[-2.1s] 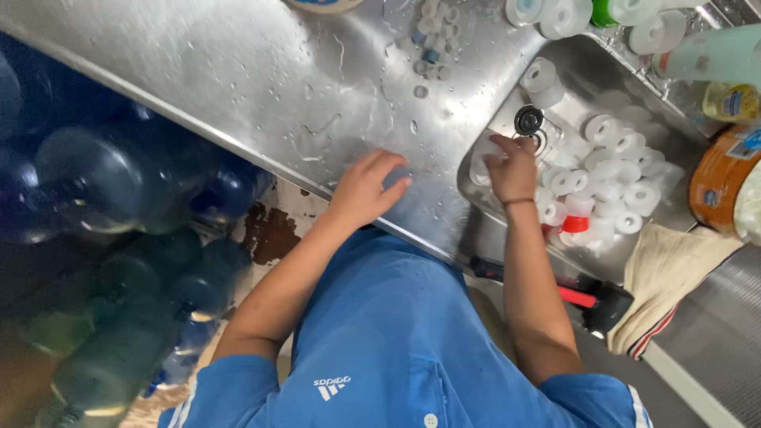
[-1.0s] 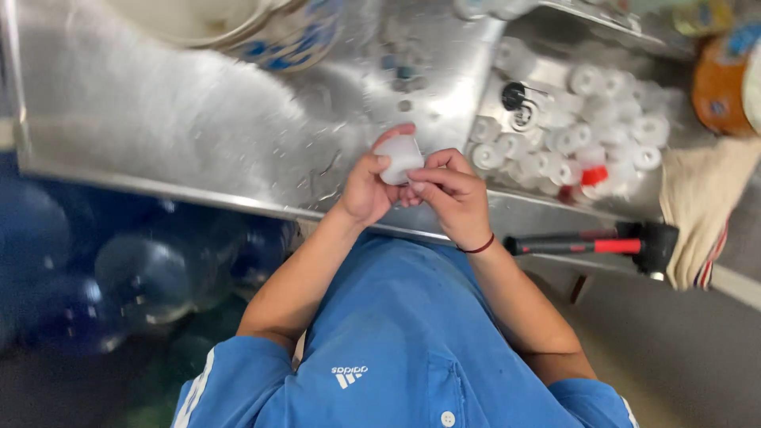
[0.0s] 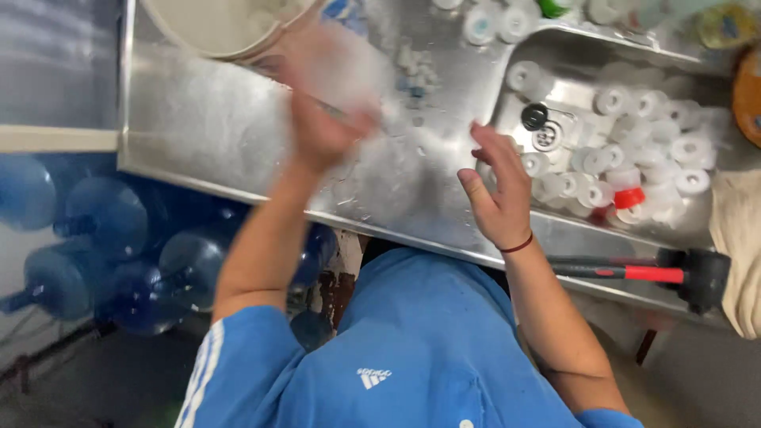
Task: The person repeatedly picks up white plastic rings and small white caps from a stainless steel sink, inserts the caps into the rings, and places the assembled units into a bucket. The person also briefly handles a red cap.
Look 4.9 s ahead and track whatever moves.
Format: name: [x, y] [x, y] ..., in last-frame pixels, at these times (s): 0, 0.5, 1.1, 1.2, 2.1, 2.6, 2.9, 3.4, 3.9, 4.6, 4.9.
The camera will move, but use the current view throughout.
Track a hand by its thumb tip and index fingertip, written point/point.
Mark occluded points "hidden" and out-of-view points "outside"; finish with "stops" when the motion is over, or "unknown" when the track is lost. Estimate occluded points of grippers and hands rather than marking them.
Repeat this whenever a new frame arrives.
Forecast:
white plastic ring: [533, 164] [526, 162] [477, 172] [445, 170] [416, 165] [409, 161] [413, 148] [454, 167] hidden hidden hidden
white plastic ring: hidden hidden hidden hidden hidden hidden hidden hidden hidden [459, 172] [403, 172]
small white cap: hidden hidden hidden [458, 110] [414, 177] hidden hidden hidden hidden hidden hidden
left hand: [366, 102]/[306, 49] [456, 167]/[452, 140] [490, 186]/[475, 146] [463, 185]/[443, 145] [422, 147]/[423, 168] [412, 152]/[422, 165] [438, 171]/[402, 138] [432, 192]/[436, 168] [368, 100]/[324, 70] [484, 183]/[455, 148] [420, 175]/[397, 154]
right hand: [462, 169]/[472, 133] [537, 173]/[536, 160] [492, 129]/[479, 147] [449, 115]/[448, 109] [408, 172]/[421, 137] [407, 165]/[405, 142] [465, 166]/[462, 139] [451, 180]/[447, 153] [526, 195]/[527, 181] [498, 172]/[475, 139] [430, 74]/[434, 62]

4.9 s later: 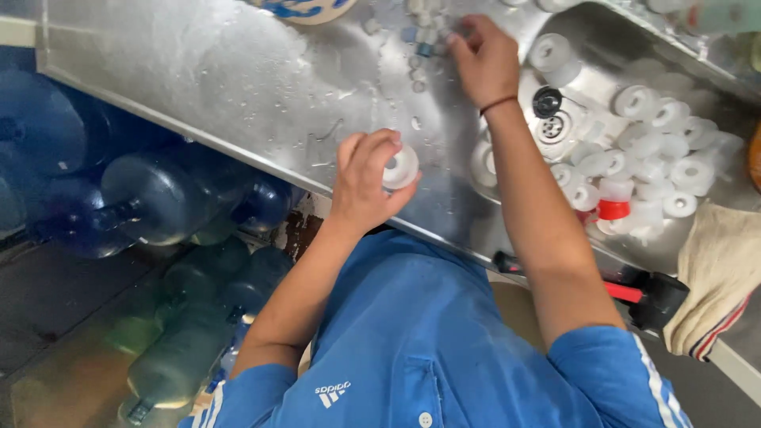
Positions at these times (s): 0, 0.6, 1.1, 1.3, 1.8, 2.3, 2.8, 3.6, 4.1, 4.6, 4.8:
white plastic ring: [398, 165] [370, 134] [391, 148] [382, 153] hidden hidden hidden hidden hidden hidden hidden
white plastic ring: hidden hidden hidden hidden hidden hidden [568, 154] [408, 182] [345, 146] [390, 163] [386, 168]
small white cap: [451, 39] [403, 149] hidden hidden hidden hidden hidden hidden hidden hidden hidden
small white cap: hidden hidden hidden hidden hidden hidden hidden hidden [423, 109] [388, 174] hidden
left hand: [416, 169]/[397, 147] [360, 105]/[373, 140] [399, 128]/[388, 157] [383, 136]/[374, 161] outside [506, 171]/[501, 153] [570, 167]/[558, 148] [416, 181]/[416, 189] [335, 124]/[351, 133] [406, 137]/[406, 162] [399, 144]/[403, 171]
right hand: [452, 39]/[460, 24] [393, 153]/[408, 141] [368, 159]/[389, 112] [369, 157]/[379, 135] [446, 167]/[474, 139] outside/[484, 411] outside [427, 168]/[437, 154] [415, 110]/[424, 103] [377, 172]/[395, 125] [375, 170]/[386, 142]

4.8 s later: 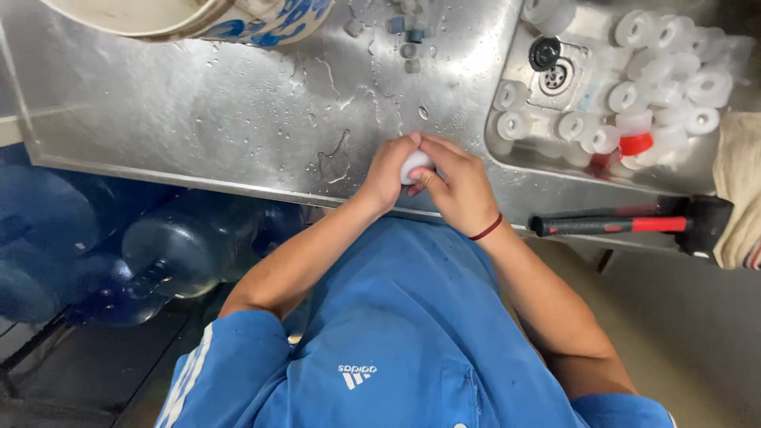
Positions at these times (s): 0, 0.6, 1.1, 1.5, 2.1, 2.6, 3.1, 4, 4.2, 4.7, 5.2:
white plastic ring: [572, 126] [572, 126] [572, 126] [572, 126] [599, 140] [447, 175] [405, 150] [412, 167] [404, 160] outside hidden
small white cap: hidden hidden hidden hidden hidden [424, 69] [429, 160] hidden hidden hidden hidden
left hand: [419, 139]/[429, 164] [458, 177]/[407, 177] [401, 96]/[312, 48] [544, 134]/[549, 122] [598, 159]/[583, 150] [446, 168]/[438, 175] [398, 114]/[410, 127] [416, 143]/[415, 169] [403, 135]/[409, 159] [168, 48]/outside [518, 210]/[527, 175]
right hand: [407, 172]/[411, 142] [456, 164]/[460, 159] [514, 184]/[507, 174] [573, 276]/[574, 263] [610, 282]/[591, 273] [421, 75]/[434, 63] [429, 160]/[435, 149] [399, 177]/[405, 141] [394, 172]/[396, 142] [467, 190]/[471, 157] [568, 158]/[576, 140]

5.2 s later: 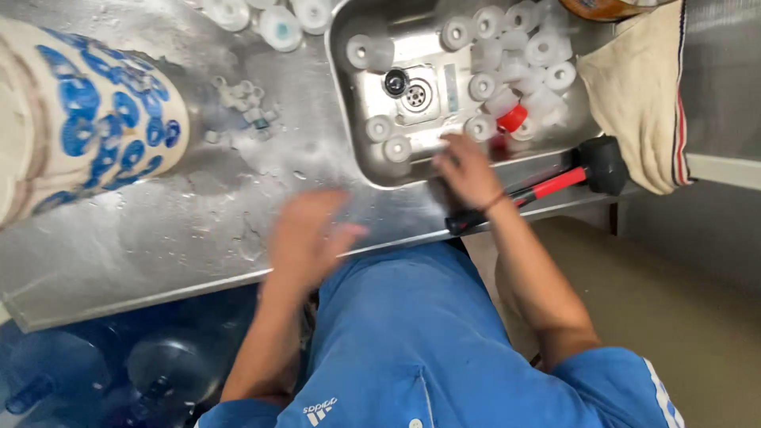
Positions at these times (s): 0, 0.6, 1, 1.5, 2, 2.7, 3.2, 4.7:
white plastic ring: [482, 86] [408, 191] [292, 249] [233, 225] [270, 211] [220, 272] hidden hidden
small white cap: hidden hidden [235, 143] [238, 197] hidden hidden hidden hidden
left hand: [361, 228]/[347, 199] [423, 212]/[369, 163] [304, 240]/[284, 245] [200, 210]/[217, 212] [267, 184]/[268, 188] [262, 283]/[194, 289] [53, 261]/outside [369, 206]/[359, 188]
right hand: [437, 158]/[439, 140] [422, 185]/[429, 192] [243, 152]/[226, 143] [237, 191]/[237, 188] [250, 232]/[235, 191] [335, 211]/[330, 180] [404, 210]/[397, 194] [454, 68]/[472, 44]

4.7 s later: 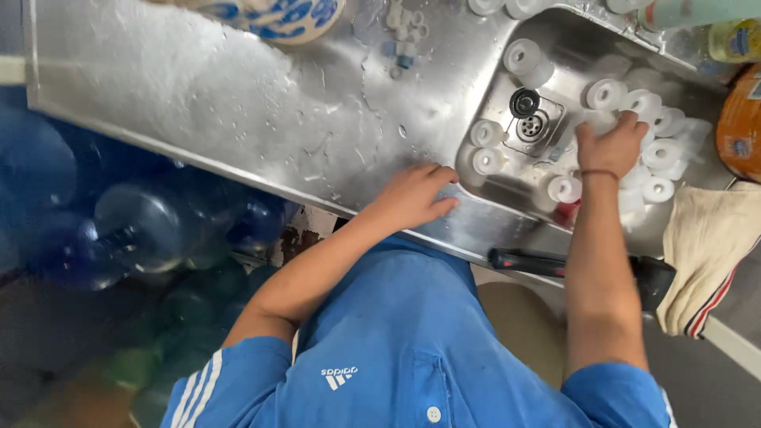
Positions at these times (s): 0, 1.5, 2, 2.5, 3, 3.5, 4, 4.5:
white plastic ring: [598, 126] [390, 160] [388, 161] [385, 158] outside hidden hidden hidden
white plastic ring: hidden hidden hidden hidden hidden hidden [617, 138] [365, 180]
left hand: [454, 203]/[454, 182] [397, 142]/[396, 165] [393, 140]/[394, 162] [387, 154]/[396, 160] [30, 14]/outside [502, 252]/[502, 227] [499, 231]/[496, 204] [391, 195]/[361, 158]
right hand: [584, 129]/[618, 119] [378, 180]/[397, 132] [376, 175]/[398, 135] [380, 172]/[383, 142] [469, 213]/[464, 196] [579, 187]/[588, 172] [606, 139]/[627, 137] [428, 12]/outside

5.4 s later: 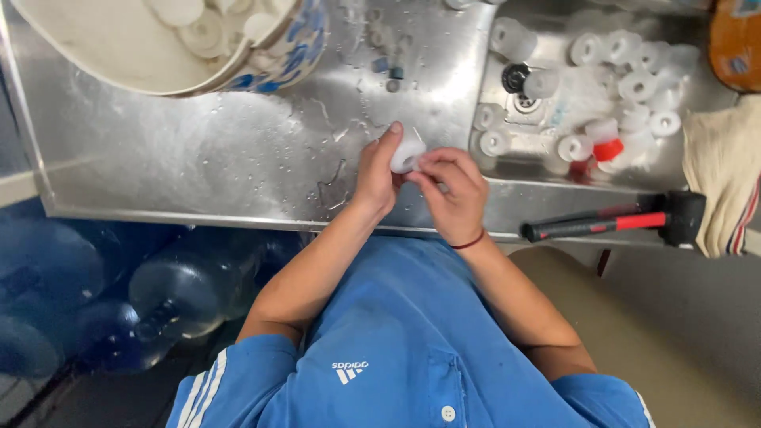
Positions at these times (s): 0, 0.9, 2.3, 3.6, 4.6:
white plastic ring: [407, 151] [402, 170] hidden hidden hidden
white plastic ring: [541, 83] [541, 83] [534, 93] [358, 182] [399, 180]
small white cap: hidden hidden hidden [430, 106] [472, 169]
left hand: [396, 128]/[407, 143] [400, 156]/[411, 171] [535, 188]/[547, 148] [373, 203]/[362, 157] [407, 212]/[380, 160]
right hand: [410, 171]/[421, 163] [397, 180]/[399, 158] [527, 105]/[549, 74] [445, 73]/[429, 101] [472, 170]/[477, 157]

